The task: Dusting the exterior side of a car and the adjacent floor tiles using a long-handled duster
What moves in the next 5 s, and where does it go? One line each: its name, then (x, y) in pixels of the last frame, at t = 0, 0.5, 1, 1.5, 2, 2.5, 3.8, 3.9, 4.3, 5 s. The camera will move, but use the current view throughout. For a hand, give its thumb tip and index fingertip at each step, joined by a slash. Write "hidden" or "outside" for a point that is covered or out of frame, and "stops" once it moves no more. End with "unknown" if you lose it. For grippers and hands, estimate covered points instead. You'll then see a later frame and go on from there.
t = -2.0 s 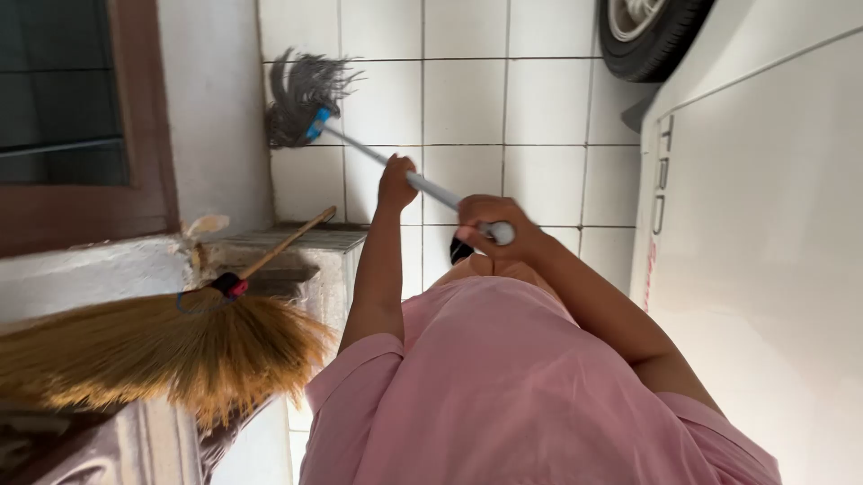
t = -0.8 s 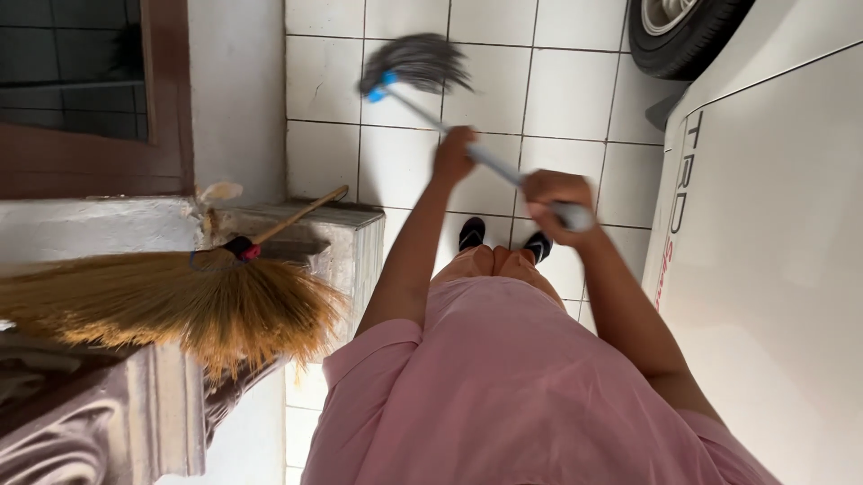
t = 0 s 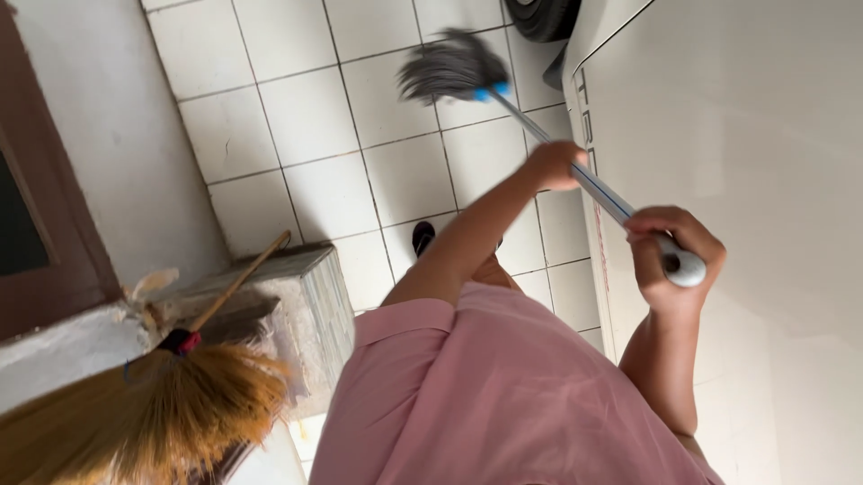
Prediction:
grey string mop with blue collar and long handle: (545, 137) (455, 164) (258, 256) (514, 214) (555, 238) (351, 283) (370, 223) (347, 234) (415, 168) (502, 164)
left hand: (577, 179)/(579, 175) (504, 187)/(501, 183) (327, 238)/(317, 243) (555, 225)/(554, 216) (590, 246)/(594, 236) (388, 268)/(385, 262) (407, 221)/(405, 205) (389, 232)/(385, 218) (448, 188)/(449, 177) (531, 188)/(542, 169)
right hand: (649, 239)/(632, 235) (551, 269)/(543, 273) (332, 324)/(329, 332) (637, 325)/(627, 332) (712, 354)/(714, 353) (450, 359)/(443, 365) (480, 299)/(469, 299) (455, 301)/(441, 305) (518, 266)/(510, 255) (583, 286)/(573, 279)

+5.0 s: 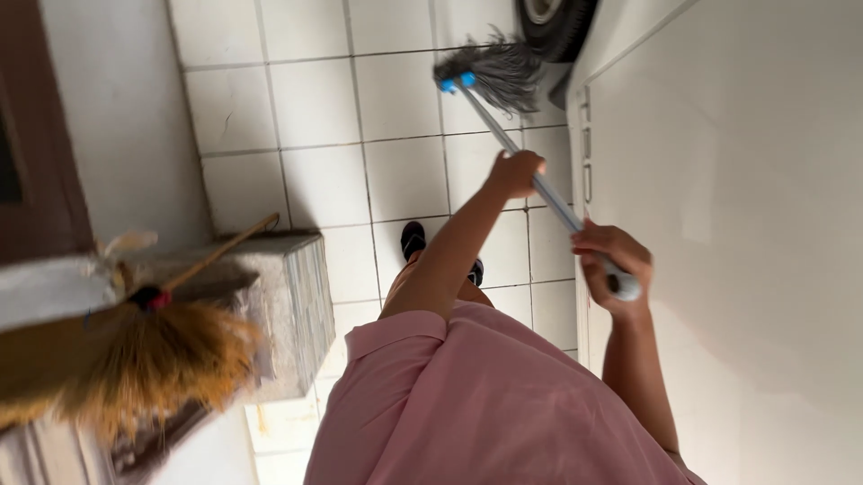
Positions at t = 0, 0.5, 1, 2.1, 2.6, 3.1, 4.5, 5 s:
grey string mop with blue collar and long handle: (510, 145) (307, 218) (508, 226) (255, 278) (327, 261) (498, 273) (545, 458) (481, 472)
left hand: (532, 184)/(544, 167) (364, 223)/(357, 216) (552, 241)/(551, 238) (324, 253)/(313, 251) (394, 241)/(382, 242) (557, 271)/(549, 266) (568, 448)/(574, 450) (507, 428)/(505, 426)
right hand: (582, 251)/(572, 247) (396, 287)/(386, 292) (656, 341)/(639, 342) (330, 344)/(315, 346) (425, 337)/(414, 335) (653, 388)/(643, 380) outside outside

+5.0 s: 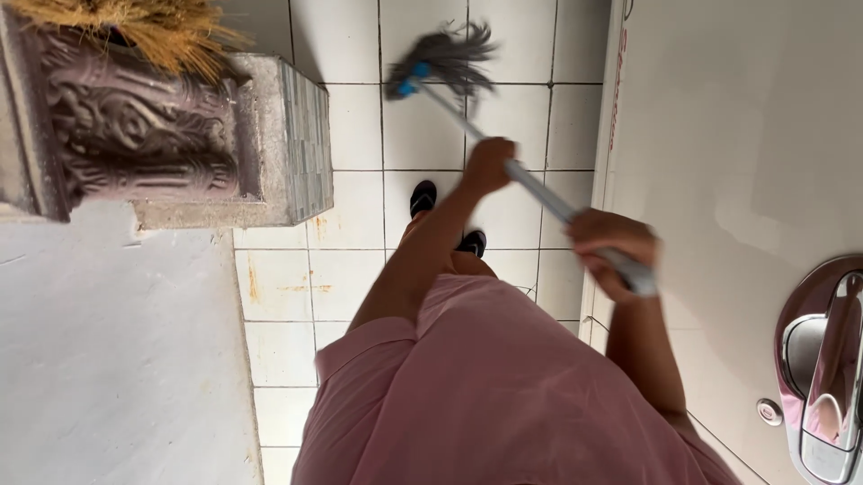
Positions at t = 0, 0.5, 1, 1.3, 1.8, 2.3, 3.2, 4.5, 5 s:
grey string mop with blue collar and long handle: (480, 137) (508, 134) (621, 107) (494, 49) (402, 0) (604, 34) outside (640, 24) outside
left hand: (513, 166)/(511, 159) (537, 163)/(525, 161) (618, 168)/(624, 171) (522, 111)/(527, 101) (439, 71)/(435, 61) (590, 111)/(603, 115) (635, 64)/(629, 44) (624, 127)/(607, 117) (606, 56)/(628, 40)
right hand: (585, 255)/(575, 250) (629, 252)/(613, 252) (688, 232)/(679, 232) (607, 144)/(600, 140) (495, 76)/(477, 71) (664, 113)/(650, 117) (632, 23)/(633, 10) (653, 80)/(643, 106) (650, 31)/(651, 49)

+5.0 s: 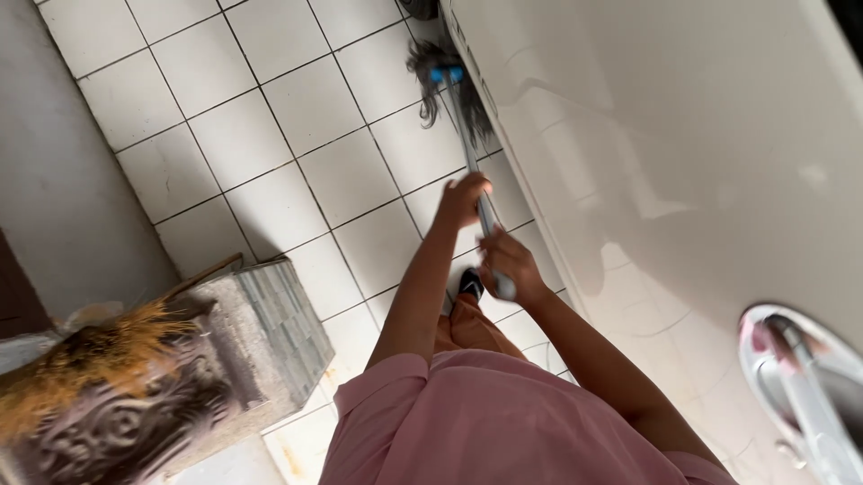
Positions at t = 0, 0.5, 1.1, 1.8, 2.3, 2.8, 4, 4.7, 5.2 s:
grey string mop with blue collar and long handle: (471, 162) (445, 139) (527, 289) (471, 166) (563, 278) (553, 298) outside (532, 385) (557, 442)
left hand: (480, 207)/(490, 189) (459, 199)/(461, 174) (528, 321)/(538, 320) (454, 221)/(472, 191) (546, 310)/(555, 316) (531, 329)/(538, 332) outside (510, 387)/(513, 382) (534, 448)/(539, 445)
right hand: (477, 267)/(487, 267) (438, 237)/(442, 236) (531, 426)/(538, 410) (458, 256)/(458, 248) (571, 419)/(573, 405) (554, 451)/(554, 443) outside outside outside

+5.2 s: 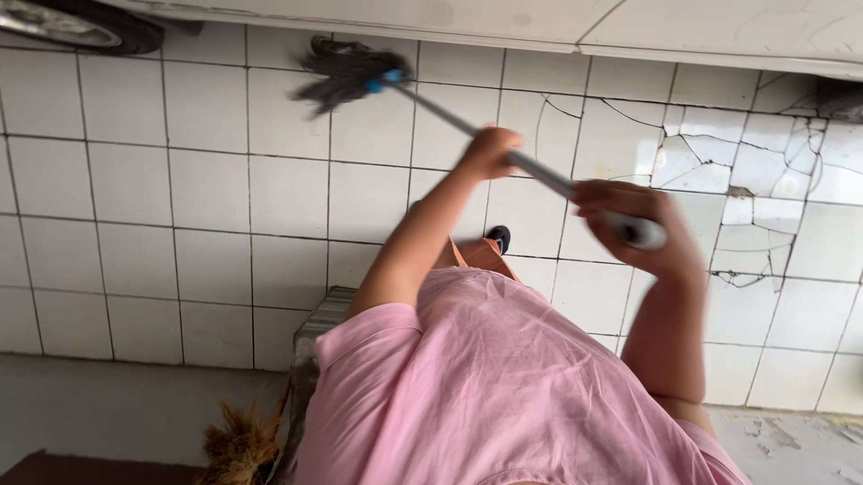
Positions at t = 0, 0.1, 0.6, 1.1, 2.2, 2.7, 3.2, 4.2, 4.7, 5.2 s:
grey string mop with blue collar and long handle: (475, 133) (529, 140) (512, 129) (255, 99) (473, 102) (230, 88) (379, 77) (293, 78) (279, 69) (500, 136)
left hand: (515, 165)/(514, 157) (567, 173)/(568, 171) (563, 167)/(556, 157) (329, 151)/(304, 118) (523, 156)/(521, 144) (298, 140)/(275, 100) (427, 129)/(422, 104) (346, 127)/(342, 102) (338, 123)/(327, 94) (518, 200)/(526, 174)
right hand: (589, 221)/(578, 213) (641, 234)/(634, 228) (646, 218)/(629, 226) (314, 173)/(311, 171) (534, 213)/(534, 214) (300, 154)/(287, 144) (445, 173)/(431, 158) (347, 167)/(337, 160) (349, 153)/(339, 142) (534, 271)/(535, 253)

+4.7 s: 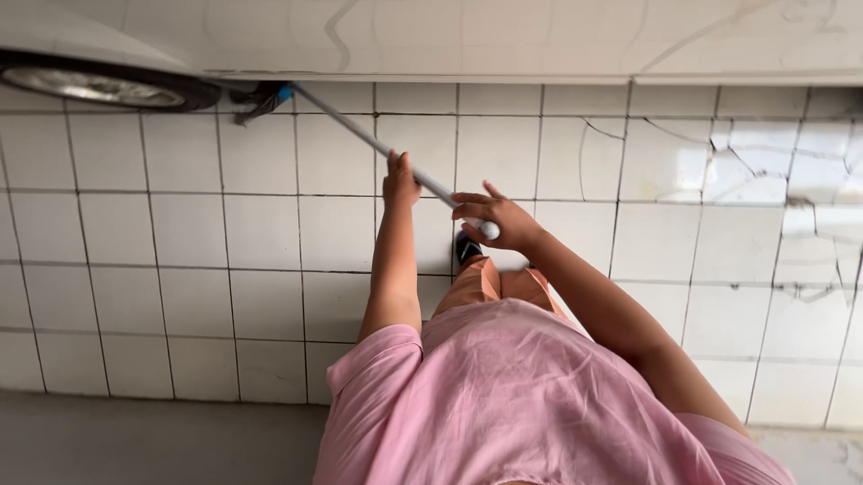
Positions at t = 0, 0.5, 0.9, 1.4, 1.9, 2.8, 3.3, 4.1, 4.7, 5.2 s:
grey string mop with blue collar and long handle: (378, 145) (604, 198) (645, 208) (378, 205) (546, 199) (389, 199) (464, 197) (613, 187) (550, 370) (605, 246)
left hand: (418, 182)/(407, 156) (610, 250)/(617, 224) (657, 258)/(664, 242) (417, 229)/(412, 213) (593, 230)/(588, 221) (432, 210)/(425, 208) (510, 202)/(507, 198) (640, 173)/(638, 159) (562, 302)/(554, 304) (607, 188)/(605, 189)
right hand: (464, 229)/(454, 218) (677, 345)/(677, 327) (755, 355)/(749, 343) (481, 286)/(467, 280) (723, 320)/(708, 302) (488, 278)/(472, 273) (631, 254)/(610, 250) outside/(838, 197) (719, 362)/(716, 376) (853, 225)/(837, 243)

